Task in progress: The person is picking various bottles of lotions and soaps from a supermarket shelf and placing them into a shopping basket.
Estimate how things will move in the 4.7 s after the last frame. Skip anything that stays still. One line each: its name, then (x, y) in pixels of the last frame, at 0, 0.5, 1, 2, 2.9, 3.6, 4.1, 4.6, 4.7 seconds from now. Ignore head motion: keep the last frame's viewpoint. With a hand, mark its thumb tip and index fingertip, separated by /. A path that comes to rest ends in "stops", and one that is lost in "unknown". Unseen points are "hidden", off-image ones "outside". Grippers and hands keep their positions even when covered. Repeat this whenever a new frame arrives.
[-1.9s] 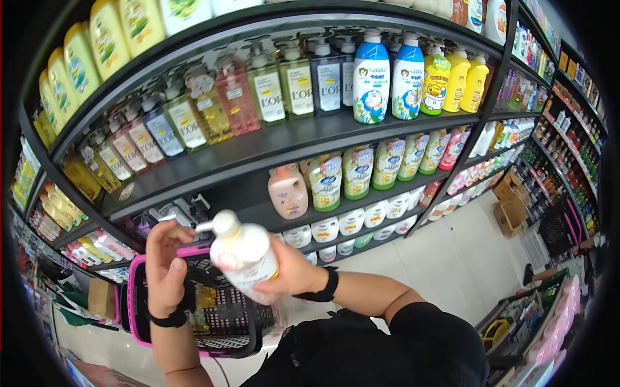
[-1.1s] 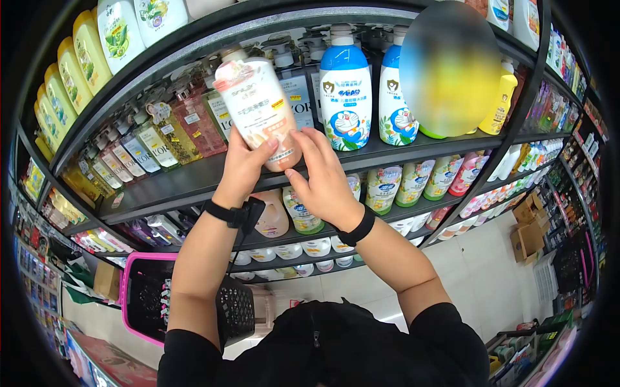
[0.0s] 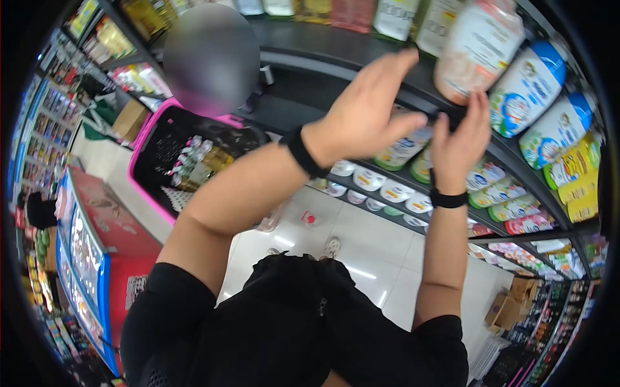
clear yellow pump bottle: hidden (211, 156) (211, 156) (198, 155) (121, 94) (132, 60) (165, 12) (177, 16) (176, 15)
left hand: (416, 122)/(410, 54) (175, 264)/(175, 258) (149, 266)/(147, 257) (117, 175)/(119, 166) (110, 115)/(119, 92) (121, 95)/(131, 66) (124, 131)/(131, 117) (126, 153)/(132, 143) (123, 157)/(129, 147)
right hand: (448, 114)/(474, 90) (301, 178)/(302, 171) (172, 172)/(173, 165) (192, 166)/(195, 154) (108, 118)/(122, 84) (121, 71)/(133, 56) (155, 22)/(172, 3) (168, 18)/(186, 5) (172, 22)/(188, 9)

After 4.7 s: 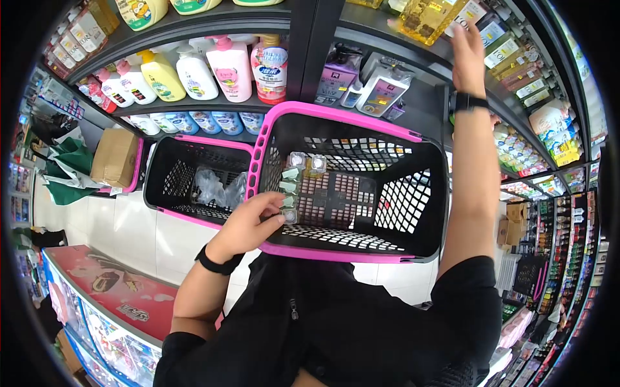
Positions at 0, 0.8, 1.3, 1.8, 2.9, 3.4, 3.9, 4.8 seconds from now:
clear yellow pump bottle: (429, 15) (429, 15) (429, 15) (429, 15) (431, 1) (470, 27) (519, 72) (530, 85)
clear yellow pump bottle: (316, 167) (311, 172) (350, 186) (427, 160) (475, 31) (493, 49) (531, 89) (540, 102)
left hand: (281, 220)/(283, 198) (271, 236)/(270, 223) (324, 211)/(330, 166) (433, 191)/(434, 147) (425, 21)/outside (462, 47)/(454, 25) (513, 88)/(505, 67) (525, 101)/(516, 79)
right hand: (456, 29)/(459, 22) (316, 173)/(314, 161) (371, 183)/(367, 154) (466, 185)/(475, 135) (488, 30)/(489, 18) (498, 64)/(501, 49) (532, 101)/(532, 86) (540, 110)/(542, 101)

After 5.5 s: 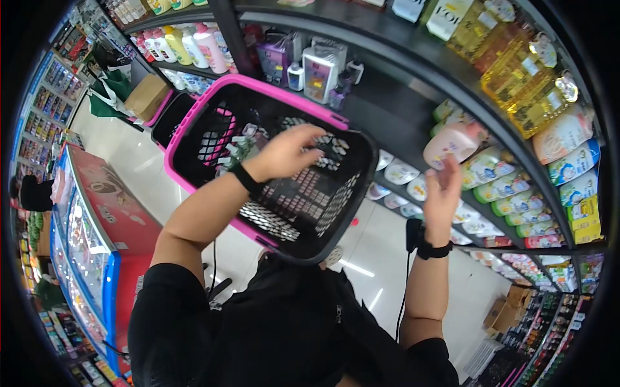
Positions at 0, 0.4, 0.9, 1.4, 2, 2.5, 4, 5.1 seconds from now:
clear yellow pump bottle: (220, 172) (220, 172) (231, 175) (244, 180) (301, 134) (470, 51) (483, 43) (483, 43)
left hand: (318, 155)/(322, 134) (234, 159)/(238, 150) (221, 182)/(227, 180) (234, 182)/(245, 172) (223, 58)/(312, 36) (462, 99)/(467, 59) (247, 162)/(250, 154) (239, 165)/(246, 160)
right hand: (430, 172)/(447, 156) (321, 235)/(325, 215) (309, 231)/(317, 215) (289, 210)/(304, 190) (280, 165)/(329, 125) (471, 66)/(486, 48) (465, 82)/(480, 77) (268, 200)/(285, 180)

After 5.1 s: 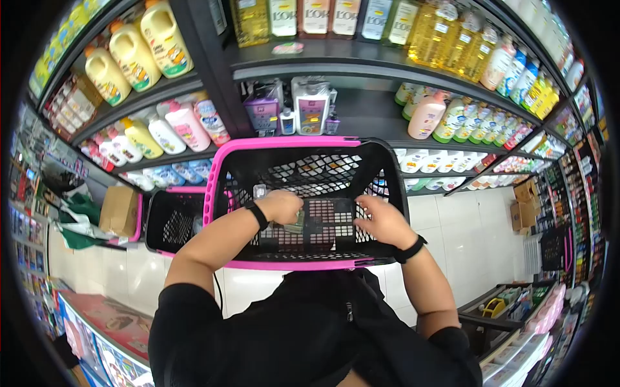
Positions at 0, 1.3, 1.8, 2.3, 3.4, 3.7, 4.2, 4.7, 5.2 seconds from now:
green L'Oreal pump bottle: (294, 219) (397, 20) (401, 21) (401, 28) stops
green L'Oreal pump bottle: hidden hidden hidden hidden hidden (298, 219) (356, 197) (374, 48) (373, 16)
left hand: (294, 218)/(294, 211) (393, 45)/(375, 24) (395, 45)/(380, 24) (354, 78)/(346, 58) (264, 222)/(266, 217) (287, 223)/(291, 214) (358, 173)/(353, 113) (378, 77)/(365, 55) (371, 37)/(353, 19)
right hand: (357, 223)/(359, 201) (401, 49)/(417, 32) (392, 70)/(405, 51) (394, 78)/(401, 60) (400, 223)/(403, 206) (359, 217)/(359, 199) (350, 220)/(348, 187) (379, 66)/(387, 44) (372, 68)/(387, 41)

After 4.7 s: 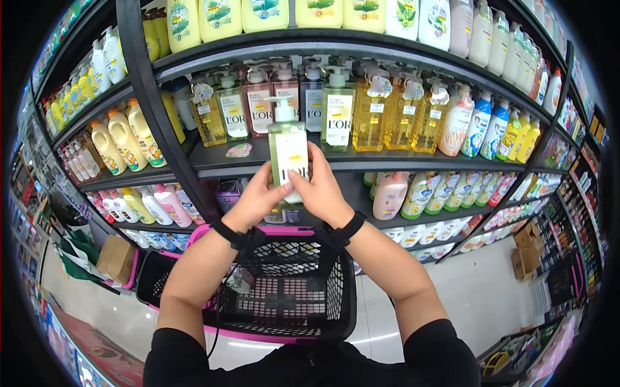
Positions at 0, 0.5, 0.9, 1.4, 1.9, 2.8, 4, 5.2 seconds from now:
green L'Oreal pump bottle: (289, 155) (303, 114) (299, 114) (301, 119) stops
green L'Oreal pump bottle: (238, 283) (238, 283) (238, 283) (238, 283) (238, 283) (235, 283) (305, 287) (267, 120)
left hand: (291, 184)/(287, 161) (301, 137)/(291, 117) (301, 138)/(294, 118) (245, 159)/(244, 154) (216, 262)/(217, 263) (235, 277)/(234, 274) (258, 252)/(259, 217) (267, 135)/(262, 114)
right hand: (292, 173)/(306, 146) (302, 168)/(314, 139) (305, 177)/(309, 149) (312, 178)/(309, 152) (309, 176)/(306, 154) (324, 318)/(338, 294) (298, 302)/(303, 275) (269, 185)/(271, 155)

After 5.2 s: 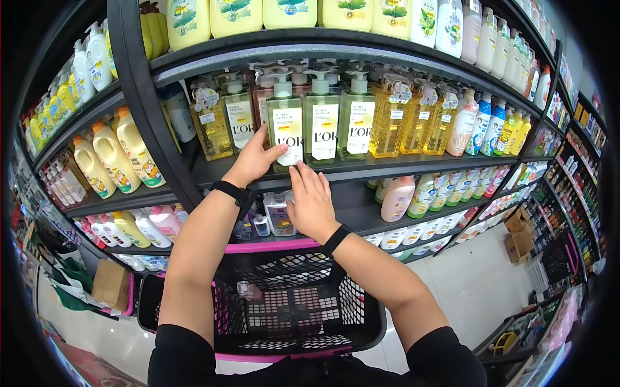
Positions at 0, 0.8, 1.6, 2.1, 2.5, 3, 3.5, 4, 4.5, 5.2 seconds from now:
clear pink pump bottle: (249, 291) (249, 291) (253, 292) (264, 299) (275, 305) (297, 300) (265, 189) (247, 127) (254, 127) (259, 127)
left hand: (287, 146)/(276, 122) (265, 164)/(246, 146) (248, 297)/(246, 282) (251, 298)/(249, 287) (268, 314)/(267, 304) (266, 316)/(269, 272) (254, 227)/(250, 201) (245, 155)/(241, 135) (249, 154)/(245, 132) (251, 151)/(245, 127)
right hand: (292, 201)/(295, 168) (311, 255)/(309, 228) (349, 334)/(351, 329) (348, 334)/(350, 327) (325, 317)/(330, 295) (297, 328)/(299, 300) (256, 213)/(271, 186) (253, 201)/(244, 168) (263, 210)/(256, 182) (314, 352)/(317, 339)

